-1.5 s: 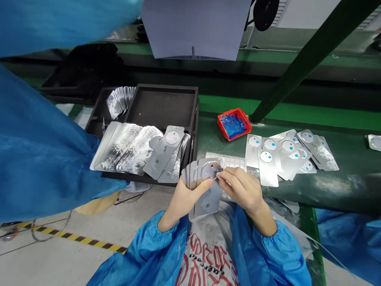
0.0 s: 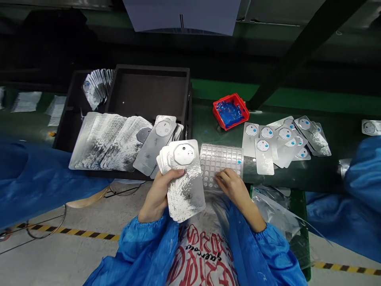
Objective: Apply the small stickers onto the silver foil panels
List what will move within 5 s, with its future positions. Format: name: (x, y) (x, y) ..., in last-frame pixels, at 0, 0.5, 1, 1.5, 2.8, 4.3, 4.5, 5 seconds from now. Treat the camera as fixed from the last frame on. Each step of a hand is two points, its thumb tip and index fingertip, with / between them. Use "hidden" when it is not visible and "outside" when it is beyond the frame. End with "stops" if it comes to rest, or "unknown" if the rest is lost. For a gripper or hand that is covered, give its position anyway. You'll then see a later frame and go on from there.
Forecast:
stack of silver foil panels: (183, 180) (199, 180) (199, 172) (200, 172) (72, 197) (187, 172) (186, 176) (179, 177)
silver foil panel: (188, 180) (202, 179) (204, 172) (204, 172) (160, 143) (152, 145) stops
left hand: (186, 170)/(180, 154) (205, 175)/(200, 173) (209, 175)/(205, 165) (206, 177)/(208, 164) (50, 187)/(69, 166) (193, 161)/(189, 162) (191, 160)/(188, 158) (183, 160)/(176, 156)
right hand: (215, 176)/(215, 178) (218, 162)/(220, 162) (212, 162)/(216, 163) (210, 161)/(215, 163) (155, 125)/(171, 113) (215, 137)/(220, 142) (236, 107)/(240, 107) (223, 152)/(219, 153)

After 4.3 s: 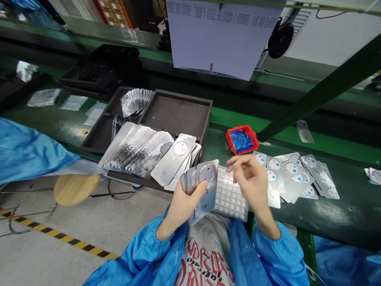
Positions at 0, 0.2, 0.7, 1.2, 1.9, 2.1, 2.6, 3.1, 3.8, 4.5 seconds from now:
stack of silver foil panels: (201, 190) (199, 194) (192, 193) (191, 191) (201, 197) (201, 197) (201, 191) (200, 192) (121, 191) (193, 195)
silver foil panel: hidden hidden hidden hidden hidden hidden hidden hidden (128, 191) (197, 195)
left hand: (208, 180)/(203, 180) (207, 179)/(202, 176) (199, 178)/(191, 173) (198, 176)/(189, 172) (209, 183)/(202, 179) (208, 184)/(202, 176) (208, 186)/(205, 179) (212, 188)/(211, 180) (109, 177)/(119, 162) (202, 182)/(197, 178)
right hand: (230, 163)/(233, 167) (248, 139)/(251, 139) (231, 176)/(227, 176) (216, 203)/(215, 204) (220, 188)/(223, 187) (220, 184)/(222, 184) (213, 181)/(216, 182) (211, 180)/(216, 183) (185, 150)/(197, 152) (211, 176)/(204, 177)

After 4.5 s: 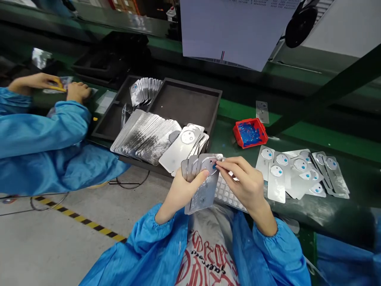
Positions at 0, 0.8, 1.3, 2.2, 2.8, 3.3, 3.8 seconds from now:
stack of silver foil panels: (201, 182) (204, 181) (191, 178) (194, 178) (201, 179) stops
silver foil panel: (205, 183) (208, 182) (196, 178) (197, 179) (206, 179) stops
left hand: (210, 170)/(205, 167) (211, 168)/(208, 169) (198, 163)/(191, 156) (199, 163)/(194, 161) (210, 169)/(207, 167) (212, 171)/(207, 166) (215, 171)/(211, 168)
right hand: (219, 165)/(212, 165) (225, 168)/(225, 173) (246, 143)/(246, 140) (217, 186)/(217, 190) (216, 166)/(219, 168) stops

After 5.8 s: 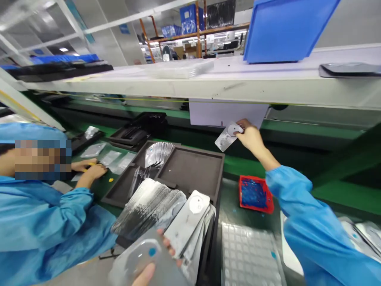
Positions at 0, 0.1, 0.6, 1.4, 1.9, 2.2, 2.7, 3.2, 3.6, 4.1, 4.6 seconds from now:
stack of silver foil panels: (149, 262) (175, 273) outside outside outside outside outside outside outside outside outside
silver foil panel: (229, 136) (243, 153) outside outside outside outside outside outside outside outside outside
left hand: (156, 226)/(158, 220) (178, 246)/(178, 232) outside outside (199, 274)/(196, 257) (203, 275)/(199, 255) (213, 280)/(208, 260) outside/(221, 274) outside outside outside
right hand: (232, 134)/(232, 127) (250, 147)/(255, 134) outside outside (257, 206)/(252, 200) (280, 285)/(273, 282) (276, 284)/(269, 279) outside outside outside outside/(259, 285)

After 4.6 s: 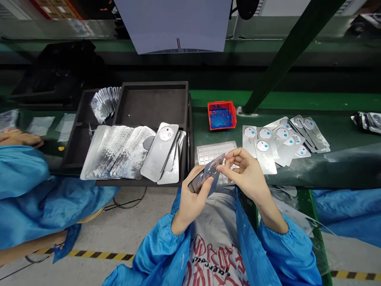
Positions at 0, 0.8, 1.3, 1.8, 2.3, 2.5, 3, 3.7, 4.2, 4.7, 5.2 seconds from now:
stack of silver foil panels: (207, 175) (166, 190) (194, 185) (197, 189) (189, 192) (186, 195) (193, 194) (205, 187) (210, 186) (209, 181) (210, 181)
silver foil panel: (211, 174) (158, 151) stops
silver foil panel: hidden (172, 189) (197, 186) (201, 188) (191, 190) (184, 192) (193, 191) (205, 185) (212, 186) (211, 181) (212, 181)
left hand: (213, 174)/(214, 172) (159, 169)/(157, 166) (203, 171)/(202, 175) (202, 170)/(202, 169) (185, 165)/(192, 164) (183, 175)/(186, 166) (196, 180)/(192, 165) (213, 178)/(210, 164) (224, 173)/(218, 169) (220, 170)/(214, 165) (220, 169)/(216, 165)
right hand: (213, 166)/(223, 160) (179, 156)/(172, 152) (210, 166)/(201, 168) (211, 170)/(205, 178) (221, 111)/(219, 108) (223, 129)/(220, 127) (232, 173)/(227, 172) (235, 170)/(231, 171) (229, 178)/(219, 179) (225, 172)/(218, 170) (234, 166)/(236, 167)

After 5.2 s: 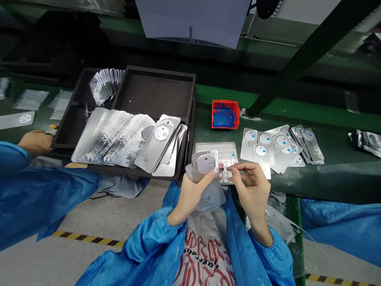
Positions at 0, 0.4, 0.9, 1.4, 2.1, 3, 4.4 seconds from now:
stack of silver foil panels: (206, 180) (207, 183) (205, 180) (203, 177) (186, 200) (195, 190) (193, 190)
silver foil panel: (208, 180) (209, 183) (209, 180) (207, 177) (183, 158) (156, 142) (156, 142)
left hand: (218, 169)/(214, 164) (219, 173)/(216, 169) (218, 174)/(212, 170) (215, 173)/(211, 172) (186, 171)/(196, 173) (206, 175)/(206, 174) (201, 176)/(198, 169)
right hand: (232, 167)/(234, 168) (226, 168)/(228, 166) (216, 167)/(220, 163) (214, 166)/(219, 167) (189, 131)/(199, 135) (208, 169)/(199, 170) (222, 118)/(220, 115)

